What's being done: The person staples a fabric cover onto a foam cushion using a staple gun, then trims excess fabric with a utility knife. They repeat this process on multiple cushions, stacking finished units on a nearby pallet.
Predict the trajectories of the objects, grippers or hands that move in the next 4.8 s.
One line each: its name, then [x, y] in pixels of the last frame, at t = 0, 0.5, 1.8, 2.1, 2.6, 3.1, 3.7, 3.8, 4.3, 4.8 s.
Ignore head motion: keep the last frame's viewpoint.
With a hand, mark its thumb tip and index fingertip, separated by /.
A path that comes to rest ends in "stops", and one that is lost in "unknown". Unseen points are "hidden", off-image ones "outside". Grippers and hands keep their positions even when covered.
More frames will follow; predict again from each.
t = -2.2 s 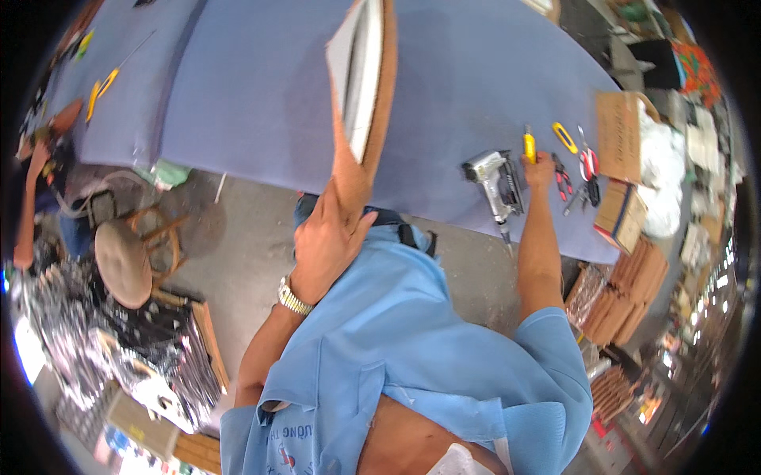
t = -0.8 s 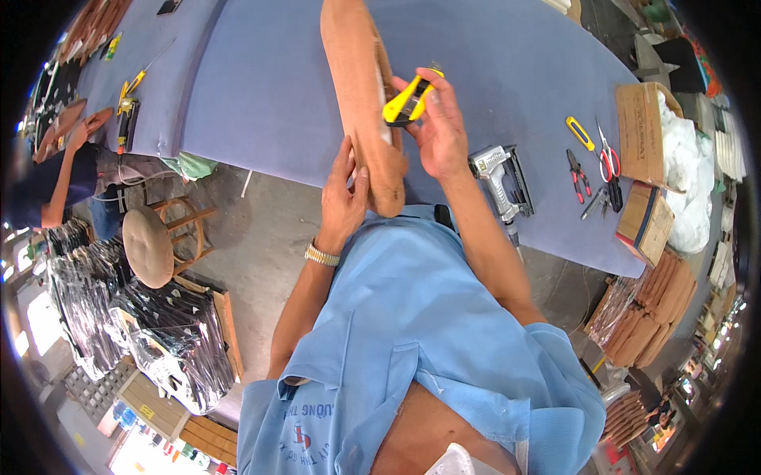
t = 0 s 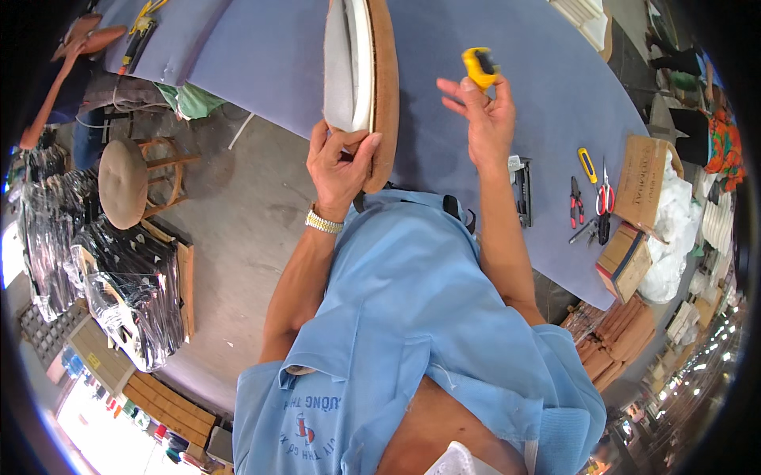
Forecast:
tan fabric-covered cushion: [363, 83] [383, 88] [378, 85] [379, 84] [378, 80] [381, 74] [381, 72] [381, 71] [388, 72] [360, 68]
yellow and black utility knife: [480, 68] [487, 88] [444, 112] [446, 113] [457, 115] [460, 112] [457, 106] [483, 107] [558, 163] [559, 167]
left hand: [378, 139]/[362, 135] [390, 154]/[377, 154] [386, 160]/[381, 163] [388, 162]/[384, 163] [389, 167]/[382, 169] [389, 178]/[384, 173] [381, 181]/[379, 172] [380, 180]/[377, 170] [397, 147]/[366, 99] [363, 130]/[334, 84]
right hand: [465, 78]/[468, 67] [461, 90]/[467, 81] [417, 95]/[411, 108] [419, 98]/[413, 115] [433, 105]/[422, 116] [433, 105]/[423, 114] [423, 100]/[420, 107] [447, 96]/[439, 104] [546, 160]/[553, 170] [486, 193]/[501, 188]

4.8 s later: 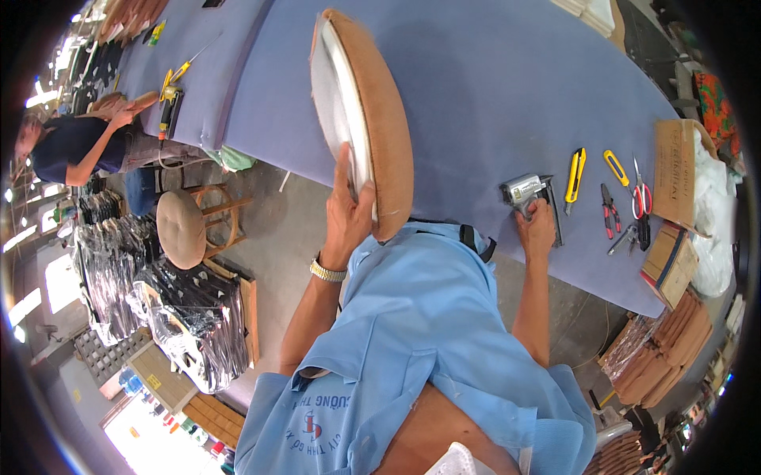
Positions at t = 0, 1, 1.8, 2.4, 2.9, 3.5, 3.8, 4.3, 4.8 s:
tan fabric-covered cushion: [363, 125] [387, 173] [343, 155] [370, 168] [375, 178] [408, 181] [410, 184] [415, 187] [419, 187]
silver pneumatic staple gun: [533, 204] [555, 220] stops
left hand: [375, 182]/[344, 144] [354, 172]/[340, 128] [269, 136]/[278, 124] [299, 180]/[328, 192] [320, 182]/[338, 177] [352, 186]/[346, 182] [341, 173]/[334, 171] [334, 176]/[329, 169] [334, 173]/[327, 172]
right hand: [517, 216]/[531, 209] [471, 185]/[485, 153] [437, 132]/[411, 112] [433, 203]/[418, 187] [364, 180]/[358, 171] [344, 186]/[346, 177] [344, 188]/[331, 174] [341, 182]/[334, 173] [345, 170]/[340, 163]

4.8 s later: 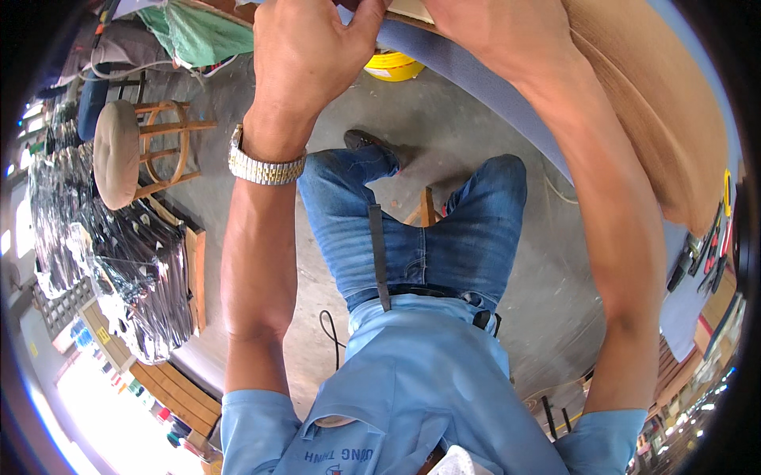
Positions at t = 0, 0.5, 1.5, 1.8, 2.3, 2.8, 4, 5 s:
tan fabric-covered cushion: [612, 77] [627, 109] [614, 76] [615, 77] [590, 46] [548, 50] [610, 64] [615, 55]
yellow and blue screwdriver: [727, 192] [727, 192] [727, 192] [727, 192] [727, 192] [727, 192] hidden outside

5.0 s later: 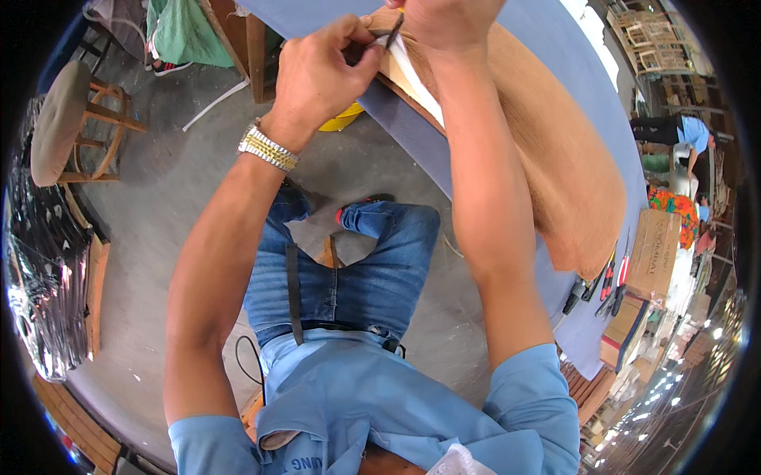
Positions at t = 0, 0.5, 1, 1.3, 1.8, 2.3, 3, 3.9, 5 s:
tan fabric-covered cushion: [529, 137] [519, 142] [521, 137] [519, 134] [509, 133] [510, 124] [529, 119] [516, 111] [519, 150]
yellow and blue screwdriver: [401, 18] [423, 32] [412, 19] [423, 21] outside outside outside outside [583, 181]
left hand: [374, 52]/[361, 41] [367, 49]/[356, 39] [363, 50]/[352, 17] [359, 53]/[348, 20] [364, 50]/[361, 24] [365, 50]/[360, 39] [368, 54]/[367, 23] [374, 44]/[373, 25] [377, 90]/[378, 67]

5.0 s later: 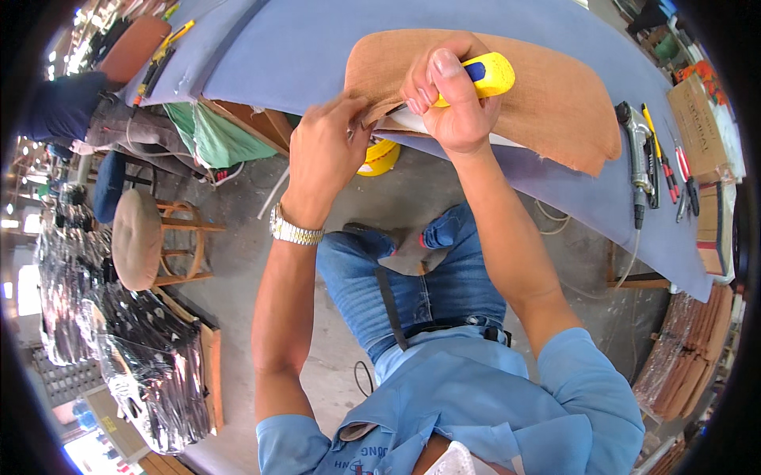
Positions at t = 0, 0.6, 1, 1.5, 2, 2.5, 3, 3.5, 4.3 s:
tan fabric-covered cushion: [493, 101] [499, 97] [497, 96] [501, 101] [497, 105] [514, 115] [501, 110] [503, 114] [512, 124]
yellow and blue screwdriver: [458, 83] [435, 60] [407, 47] [457, 89] [393, 89] [465, 106] [474, 187] [466, 171] [460, 144]
left hand: [370, 119]/[362, 104] [362, 93]/[352, 91] [371, 124]/[364, 87] [364, 116]/[363, 89] [368, 115]/[361, 94] [358, 111]/[351, 95] stops
right hand: [433, 57]/[432, 74] [390, 45]/[399, 66] outside/[381, 27] [397, 62]/[401, 70] [367, 34]/[378, 56] [464, 57]/[463, 76] [467, 164]/[457, 148] [463, 162]/[461, 144] [469, 129]/[452, 121]

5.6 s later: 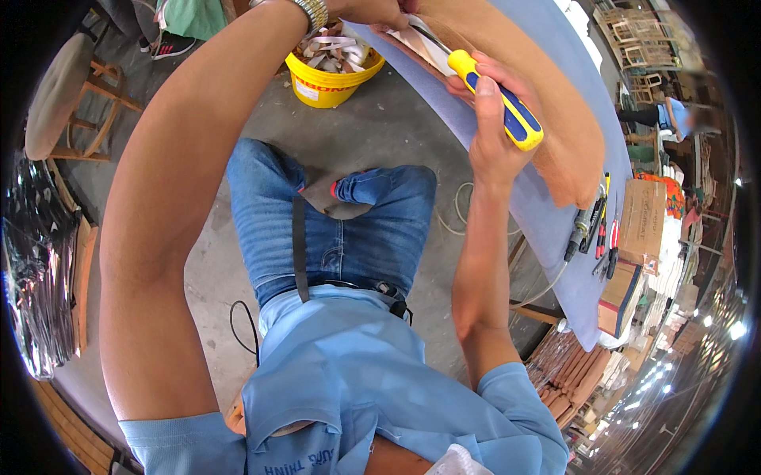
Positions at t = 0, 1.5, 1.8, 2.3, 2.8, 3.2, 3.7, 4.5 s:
tan fabric-covered cushion: [517, 71] [547, 130] [539, 142] [526, 121] [516, 92] [517, 89] [522, 93] [556, 105]
yellow and blue screwdriver: [485, 91] [487, 83] [481, 77] [474, 37] outside outside outside [611, 182]
left hand: [397, 19]/[393, 3] [386, 7]/outside [385, 8]/outside [376, 7]/outside [383, 23]/[389, 2] [383, 24]/[386, 8] [383, 4]/outside [491, 1]/outside
right hand: [477, 79]/[477, 65] [464, 56]/[468, 45] [478, 65]/[482, 54] [469, 27]/[469, 22] outside outside outside [611, 198]/[622, 193]

